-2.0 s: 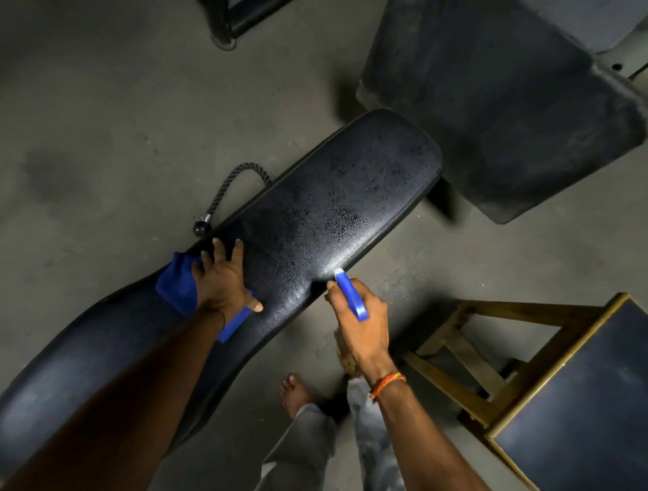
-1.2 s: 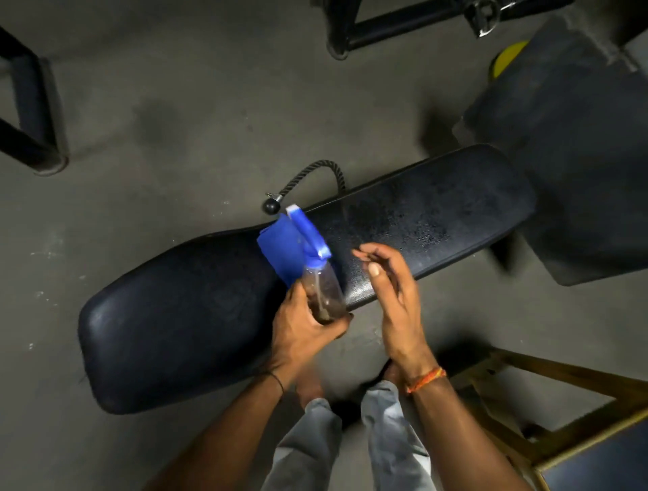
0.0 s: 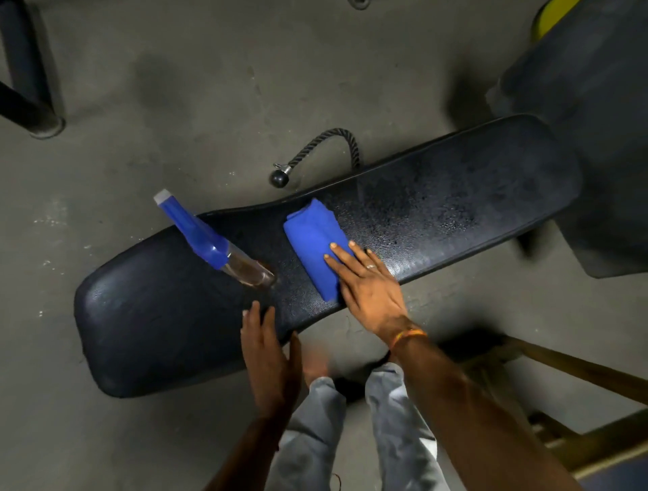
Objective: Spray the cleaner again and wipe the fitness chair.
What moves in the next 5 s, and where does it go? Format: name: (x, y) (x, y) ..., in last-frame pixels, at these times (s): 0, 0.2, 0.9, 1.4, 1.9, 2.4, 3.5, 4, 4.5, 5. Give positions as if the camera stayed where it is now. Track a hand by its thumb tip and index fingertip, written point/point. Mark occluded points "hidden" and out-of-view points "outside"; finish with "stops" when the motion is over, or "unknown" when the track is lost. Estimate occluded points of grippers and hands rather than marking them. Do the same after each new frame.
blue folded towel: (320, 248) (358, 259) (366, 187) (371, 185) (407, 183) (420, 167) (459, 166) (468, 166) (492, 158) (492, 142)
left hand: (293, 335)/(269, 311) (326, 323)/(317, 292) (328, 243)/(320, 215) (326, 242)/(318, 215) (370, 204)/(358, 179) (377, 196)/(357, 172) (378, 195)/(359, 173) (378, 194)/(359, 173) (436, 175)/(417, 149) (434, 178)/(416, 150)
right hand: (344, 283)/(329, 257) (372, 290)/(369, 273) (344, 178)/(354, 153) (351, 180)/(354, 155) (390, 177)/(390, 149) (403, 160)/(403, 136) (441, 160)/(446, 133) (453, 158)/(457, 130) (480, 148)/(485, 121) (484, 130)/(488, 108)

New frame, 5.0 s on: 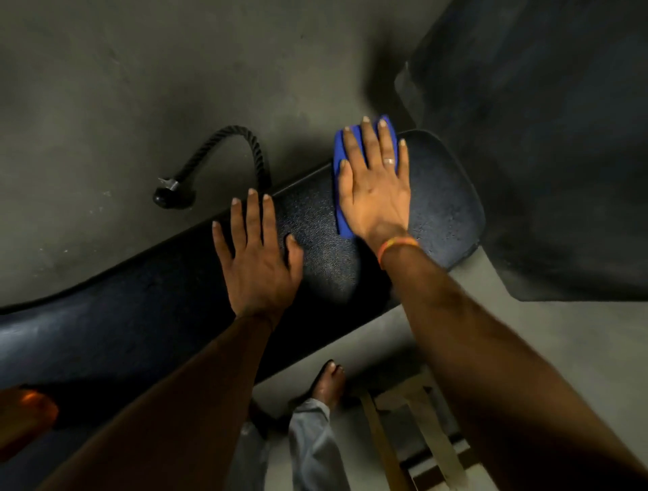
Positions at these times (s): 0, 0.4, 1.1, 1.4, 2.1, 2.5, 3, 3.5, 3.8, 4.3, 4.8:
blue folded towel: (367, 177) (383, 172) (415, 188) (425, 187) (383, 226) (362, 212) (362, 212) (366, 242) (372, 202) (364, 204) (332, 200)
left hand: (286, 239)/(259, 199) (285, 239)/(257, 200) (285, 238)/(258, 199) (287, 240)/(259, 199) (285, 239)/(257, 199) (285, 239)/(259, 200) (352, 200)/(334, 166) (399, 240)/(377, 199) (396, 192)/(370, 157) (387, 198)/(359, 161) (342, 192)/(314, 155)
right hand: (348, 165)/(355, 130) (367, 154)/(378, 119) (408, 177)/(432, 142) (416, 176)/(439, 139) (360, 226)/(386, 188) (430, 173)/(437, 141) (431, 172)/(439, 137) (430, 174)/(438, 138) (431, 175)/(439, 141) (411, 191)/(407, 149) (374, 223)/(373, 181)

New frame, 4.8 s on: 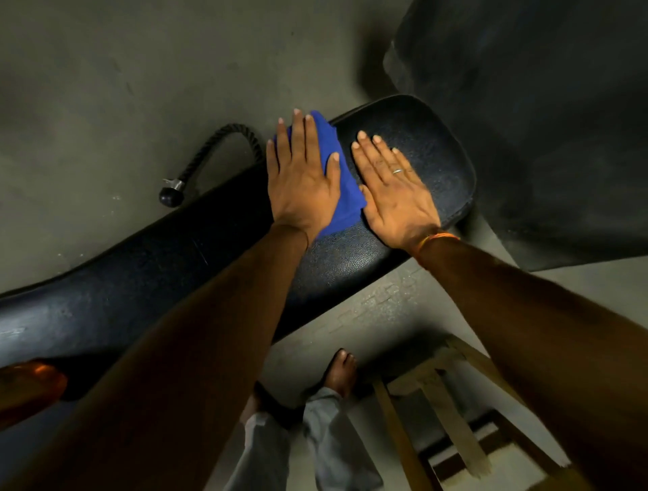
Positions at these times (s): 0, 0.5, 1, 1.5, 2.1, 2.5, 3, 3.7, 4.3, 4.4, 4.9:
blue folded towel: (324, 174) (316, 186) (270, 213) (264, 231) (239, 225) (198, 252) (175, 268) (165, 325) (156, 326) (156, 328) (111, 434)
left hand: (328, 156)/(300, 124) (315, 173)/(287, 141) (267, 209)/(237, 174) (269, 226)/(235, 190) (227, 223)/(192, 191) (184, 252)/(149, 216) (150, 274)/(114, 239) (139, 347)/(89, 320) (135, 377)/(109, 350) (135, 385)/(106, 354) outside/(42, 484)
right hand: (362, 184)/(359, 144) (360, 187)/(358, 144) (329, 204)/(339, 160) (314, 212)/(330, 169) (288, 240)/(276, 197) (260, 249)/(268, 205) (238, 269)/(227, 226) (227, 278)/(226, 232) (118, 310)/(112, 295) (113, 307)/(100, 296) (117, 348)/(106, 338)

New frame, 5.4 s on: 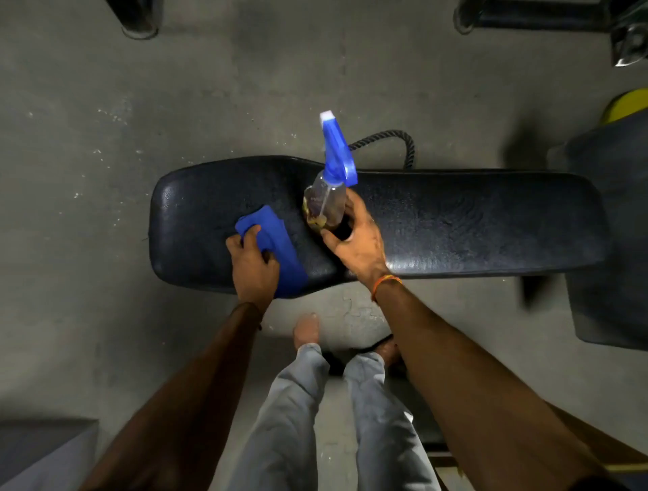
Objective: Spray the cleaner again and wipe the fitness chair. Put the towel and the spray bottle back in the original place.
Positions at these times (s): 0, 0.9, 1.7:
blue folded towel: (273, 248) (466, 353) outside
clear spray bottle with blue trigger head: (330, 187) outside outside
left hand: (270, 253)/(255, 228) (464, 364)/(475, 308) outside
right hand: (321, 234)/(341, 194) (581, 405)/(604, 403) outside

